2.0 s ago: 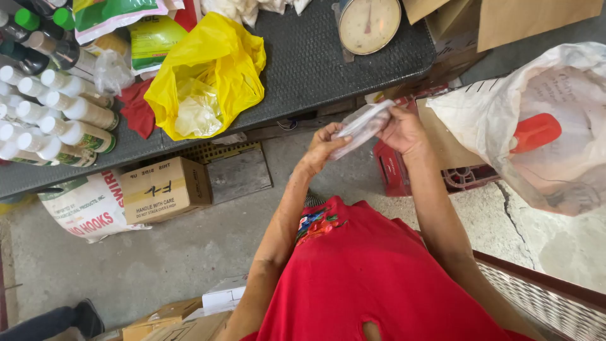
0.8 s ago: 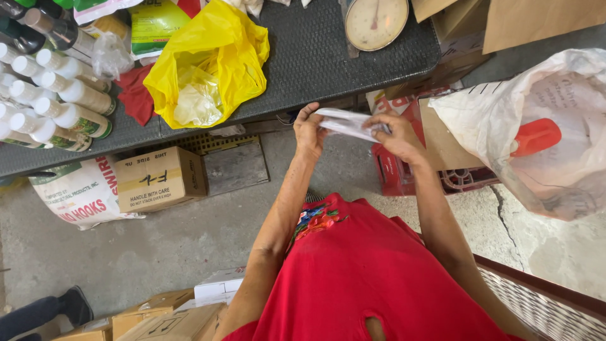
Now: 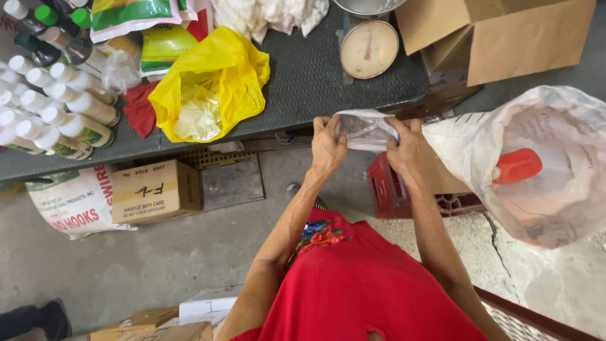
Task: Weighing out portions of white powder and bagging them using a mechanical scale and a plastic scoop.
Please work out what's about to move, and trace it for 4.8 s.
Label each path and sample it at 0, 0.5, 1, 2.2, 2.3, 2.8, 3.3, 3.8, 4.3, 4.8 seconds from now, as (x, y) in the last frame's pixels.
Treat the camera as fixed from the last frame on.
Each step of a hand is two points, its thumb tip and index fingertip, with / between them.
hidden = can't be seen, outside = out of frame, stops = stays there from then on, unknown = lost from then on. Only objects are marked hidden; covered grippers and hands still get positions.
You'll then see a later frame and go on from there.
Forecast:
clear plastic bag: (365, 130) (382, 17) outside outside outside stops
red plastic scoop: (517, 166) (517, 166) (517, 166) (517, 166) (480, 173) (482, 207) (485, 209) (467, 210) (467, 219) (470, 198)
large white woven sack: (530, 164) (530, 164) (530, 164) (530, 164) (530, 164) (530, 164) (520, 205) (506, 220) (516, 226) (537, 188)
left hand: (343, 136)/(338, 114) (346, 12)/outside outside outside outside (502, 165)/(503, 123) (482, 162)/(477, 133) (477, 165)/(494, 139) (587, 218)/outside (598, 156)/outside
right hand: (390, 139)/(387, 118) (404, 11)/outside outside (480, 65)/(488, 53) (506, 126)/(515, 115) (500, 211)/(517, 212) (505, 221)/(525, 220) (482, 225)/(498, 222) (490, 226)/(502, 225) (493, 212)/(502, 212)

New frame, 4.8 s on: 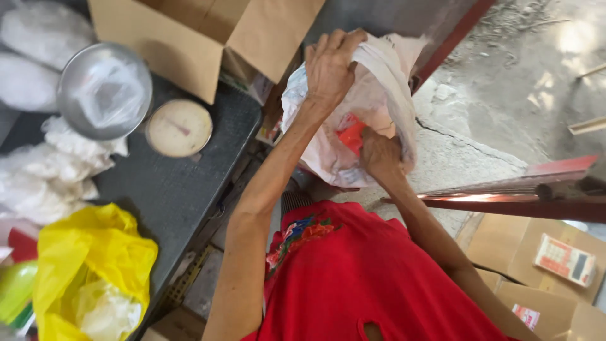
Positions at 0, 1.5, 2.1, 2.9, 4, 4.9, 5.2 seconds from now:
red plastic scoop: (353, 134) (356, 101) (363, 117) (358, 121) (374, 112) (356, 134) (358, 128)
large white woven sack: (358, 112) (381, 95) (384, 93) (389, 105) (378, 130) (385, 130) (374, 125)
left hand: (353, 64)/(363, 41) (335, 125)/(311, 109) (325, 104)/(311, 95) (342, 113)/(343, 99) (285, 121)/(275, 120) (288, 120)/(282, 119) (287, 116)/(274, 105)
right hand: (363, 146)/(367, 139) (379, 108)/(369, 107) (387, 122)/(378, 121) (354, 132)/(358, 127) (383, 127)/(378, 120) (356, 139)/(362, 135) (365, 144)/(373, 140)

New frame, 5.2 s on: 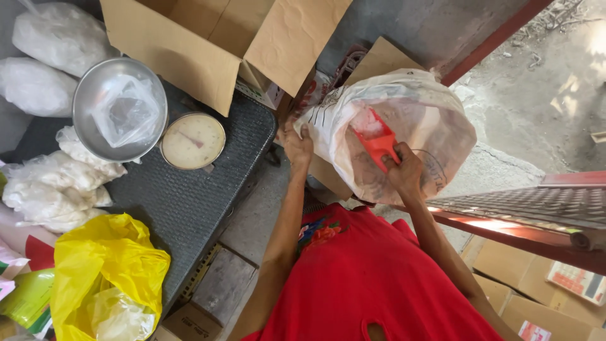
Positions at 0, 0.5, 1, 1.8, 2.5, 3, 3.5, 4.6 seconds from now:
clear plastic bag: (125, 112) (125, 112) (125, 112) (125, 112) (125, 112) (149, 112) (170, 105) (164, 115)
red plastic scoop: (376, 138) (379, 127) (379, 137) (389, 138) (349, 139) (231, 117) (137, 111) (84, 115)
large white woven sack: (393, 135) (396, 131) (390, 120) (376, 120) (365, 128) stops
left hand: (303, 125)/(290, 114) (348, 125)/(343, 101) (326, 111)/(321, 83) (353, 136)/(348, 132) (271, 162)/(240, 148) (101, 159)/(74, 150) (110, 120)/(93, 113) (93, 118)/(95, 115)
right hand: (385, 157)/(393, 153) (385, 147)/(391, 144) (389, 156)/(394, 149) (402, 155)/(409, 151) (375, 161)/(384, 158) (259, 125)/(256, 111) (159, 110)/(157, 100) (75, 95)/(79, 100)

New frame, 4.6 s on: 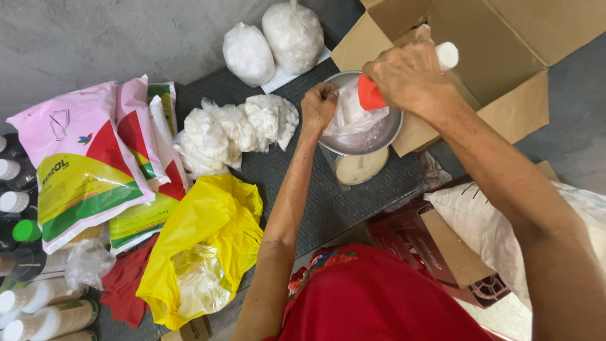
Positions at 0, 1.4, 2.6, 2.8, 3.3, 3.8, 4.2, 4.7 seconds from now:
clear plastic bag: (354, 116) (358, 96) (348, 99) stops
red plastic scoop: (372, 93) (462, 107) (545, 283) (546, 285) (552, 276) (559, 267) (558, 262) (567, 272)
large white woven sack: (530, 237) (530, 237) (544, 254) (547, 258) (564, 272) (539, 245) (539, 236) (529, 228)
left hand: (335, 91)/(333, 89) (348, 87)/(344, 68) (502, 256)/(498, 222) (534, 251)/(516, 211) (565, 276)/(569, 244) (534, 224)/(523, 197) (546, 236)/(534, 214) (536, 225)/(523, 205)
right hand: (387, 76)/(379, 81) (491, 131)/(508, 129) (572, 313)/(564, 302) (561, 306)/(566, 295) (525, 273)/(531, 270) (563, 294)/(575, 293) (558, 280)/(571, 282) (570, 299)/(585, 302)

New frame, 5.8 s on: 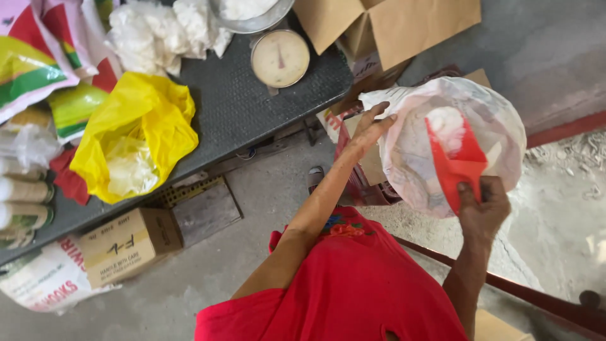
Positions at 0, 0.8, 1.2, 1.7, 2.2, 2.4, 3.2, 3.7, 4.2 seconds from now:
clear plastic bag: (248, 8) (248, 8) outside outside outside outside outside outside outside
red plastic scoop: (456, 159) (383, 66) outside outside outside outside outside outside (471, 162)
left hand: (393, 117)/(386, 103) (270, 55)/(268, 38) outside outside outside outside outside outside (412, 109)/(415, 112)
right hand: (461, 185)/(471, 186) (395, 82)/(404, 80) outside outside outside outside outside outside (494, 164)/(503, 168)

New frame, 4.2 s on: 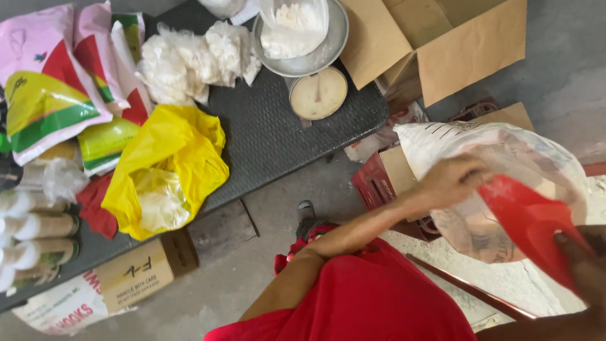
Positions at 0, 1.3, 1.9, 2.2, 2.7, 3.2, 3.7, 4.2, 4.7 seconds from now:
clear plastic bag: (294, 27) (294, 27) (294, 27) (294, 27) (333, 51) (286, 37) (260, 131) (259, 134) (253, 132)
red plastic scoop: (530, 225) (479, 191) stops
left hand: (487, 181)/(488, 183) (505, 245)/(526, 229) (341, 122)/(337, 105) (293, 72)/(282, 56) (320, 44)/(301, 36) (245, 26)/(253, 21) (237, 126)/(241, 123) (227, 130)/(229, 121) (216, 128)/(218, 118)
right hand: (563, 236)/(571, 239) (593, 206)/(576, 196) (407, 114)/(409, 98) (359, 38)/(371, 13) (343, 36)/(351, 22) outside (265, 108)/(265, 110) (268, 110)/(269, 104) (282, 147)/(286, 119)

